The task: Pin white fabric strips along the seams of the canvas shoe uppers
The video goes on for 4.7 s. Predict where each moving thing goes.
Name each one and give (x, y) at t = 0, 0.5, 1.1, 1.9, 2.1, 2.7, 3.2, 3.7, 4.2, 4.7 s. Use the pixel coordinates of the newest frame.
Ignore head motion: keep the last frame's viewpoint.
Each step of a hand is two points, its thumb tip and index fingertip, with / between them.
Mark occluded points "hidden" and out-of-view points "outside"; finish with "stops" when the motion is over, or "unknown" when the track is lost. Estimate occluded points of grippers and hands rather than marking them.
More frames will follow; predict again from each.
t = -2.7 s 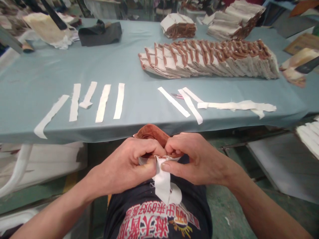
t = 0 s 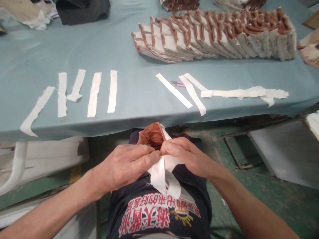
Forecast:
canvas shoe upper with brown lining: (156, 143) (157, 143) (161, 148) (169, 152) (166, 154) (164, 155) (162, 158) (160, 156) (165, 156) (164, 161)
white fabric strip: (159, 176) (162, 177) (169, 187) (180, 197) (179, 201) (171, 199) (176, 207) (173, 198) (181, 193) (204, 200)
left hand: (150, 160)/(162, 158) (155, 162)/(165, 161) (157, 157)/(164, 162) (171, 176)/(161, 188) (173, 181)/(164, 189) (171, 184)/(162, 188) (163, 193)/(153, 192) (171, 180)/(155, 187) (176, 182)/(162, 184) (191, 199)/(174, 197)
right hand: (160, 149)/(174, 161) (163, 151)/(180, 162) (169, 167)/(181, 180) (180, 178)/(181, 181) (180, 180)/(180, 182) (177, 182)/(177, 188) (176, 184)/(176, 188) (177, 172)/(179, 183) (176, 159)/(185, 171) (179, 154)/(187, 170)

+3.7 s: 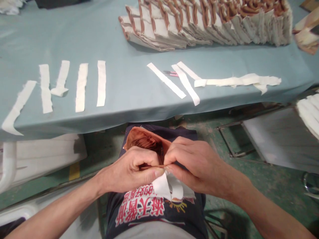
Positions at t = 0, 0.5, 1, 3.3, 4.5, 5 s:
canvas shoe upper with brown lining: (151, 147) (156, 146) (155, 152) (180, 188) (34, 203) hidden
white fabric strip: (162, 186) (172, 181) (193, 186) (162, 175) (30, 192) hidden
left hand: (162, 170)/(146, 177) (167, 171)/(153, 174) (182, 186)/(165, 186) unknown
right hand: (166, 162)/(169, 172) (166, 149)/(176, 160) (169, 144)/(178, 159) (147, 154)/(159, 157) unknown

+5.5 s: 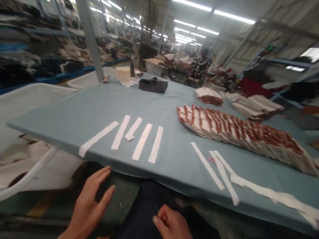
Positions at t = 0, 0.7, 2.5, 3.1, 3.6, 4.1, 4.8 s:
canvas shoe upper with brown lining: hidden (186, 115) (193, 104) (246, 122) outside outside outside
left hand: (110, 185)/(109, 172) (186, 119)/(185, 123) (193, 94)/(194, 94) (283, 119)/(280, 118) outside outside outside
right hand: (158, 219)/(160, 223) (201, 141)/(201, 143) unknown

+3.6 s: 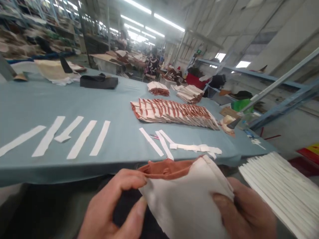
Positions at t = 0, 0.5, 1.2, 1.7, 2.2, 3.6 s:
canvas shoe upper with brown lining: (184, 196) (149, 201) (132, 199) (135, 192) (132, 193) (117, 201)
left hand: (139, 198)/(146, 188) (144, 202)/(144, 212) (136, 205)/(132, 219) (143, 202)/(137, 213) (136, 197)/(134, 209) (122, 193)/(116, 213)
right hand: (213, 188)/(207, 192) (158, 204)/(160, 210) (138, 205)/(143, 210) (142, 205)/(145, 211) (140, 202)/(140, 208) (124, 207)/(126, 213)

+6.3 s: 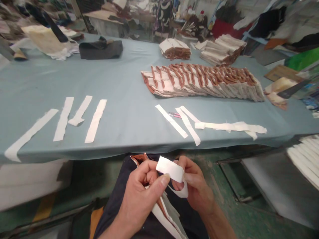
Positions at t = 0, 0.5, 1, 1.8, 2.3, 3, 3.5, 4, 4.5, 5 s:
canvas shoe upper with brown lining: (160, 206) (184, 219) (181, 223) (168, 218) (168, 217) (151, 205) (146, 205) (155, 200) (157, 199) (157, 201)
white fabric strip: (173, 173) (192, 191) (189, 191) (169, 197) (173, 191) (165, 198) (158, 198) (172, 208) (171, 199) (172, 200)
left hand: (169, 172)/(165, 178) (184, 185)/(176, 197) (179, 191)/(177, 206) (162, 191)/(168, 183) (162, 187)/(160, 200) (151, 199)/(143, 211) (144, 219)/(140, 229) (166, 188)/(158, 207) (161, 182)/(153, 205) (149, 172)/(160, 195)
right hand: (181, 175)/(182, 179) (200, 184)/(184, 198) (188, 166)/(174, 190) (167, 195)/(174, 203) (172, 188)/(178, 197) (166, 196)/(167, 206) (159, 196)/(159, 205) (173, 206)/(182, 224) (173, 192)/(181, 211) (172, 193)/(179, 210)

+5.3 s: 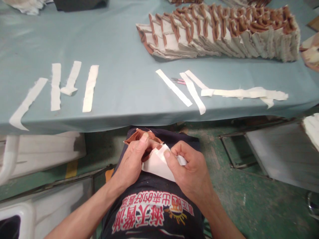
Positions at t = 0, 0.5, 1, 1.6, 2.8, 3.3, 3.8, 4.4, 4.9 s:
canvas shoe upper with brown lining: (154, 159) (153, 161) (150, 158) (152, 153) (152, 157) (152, 155) (156, 157) (162, 159) (161, 161)
white fabric strip: (167, 155) (167, 154) (167, 158) (169, 155) (164, 175) (160, 176) (162, 178) (164, 179) (161, 180)
left hand: (146, 135)/(159, 155) (162, 147)/(157, 158) (151, 141)/(151, 148) (148, 132)/(142, 143) (155, 150)/(153, 157) (157, 153)/(144, 162) (158, 155)/(154, 166) (154, 156)/(158, 161) (151, 158)/(159, 160)
right hand: (168, 151)/(176, 164) (163, 152)/(172, 164) (171, 163)/(173, 175) (179, 169)/(178, 178) (157, 149)/(159, 146) (152, 156)/(168, 155) (169, 151)/(169, 161) (170, 159)/(178, 163) (162, 151)/(180, 159)

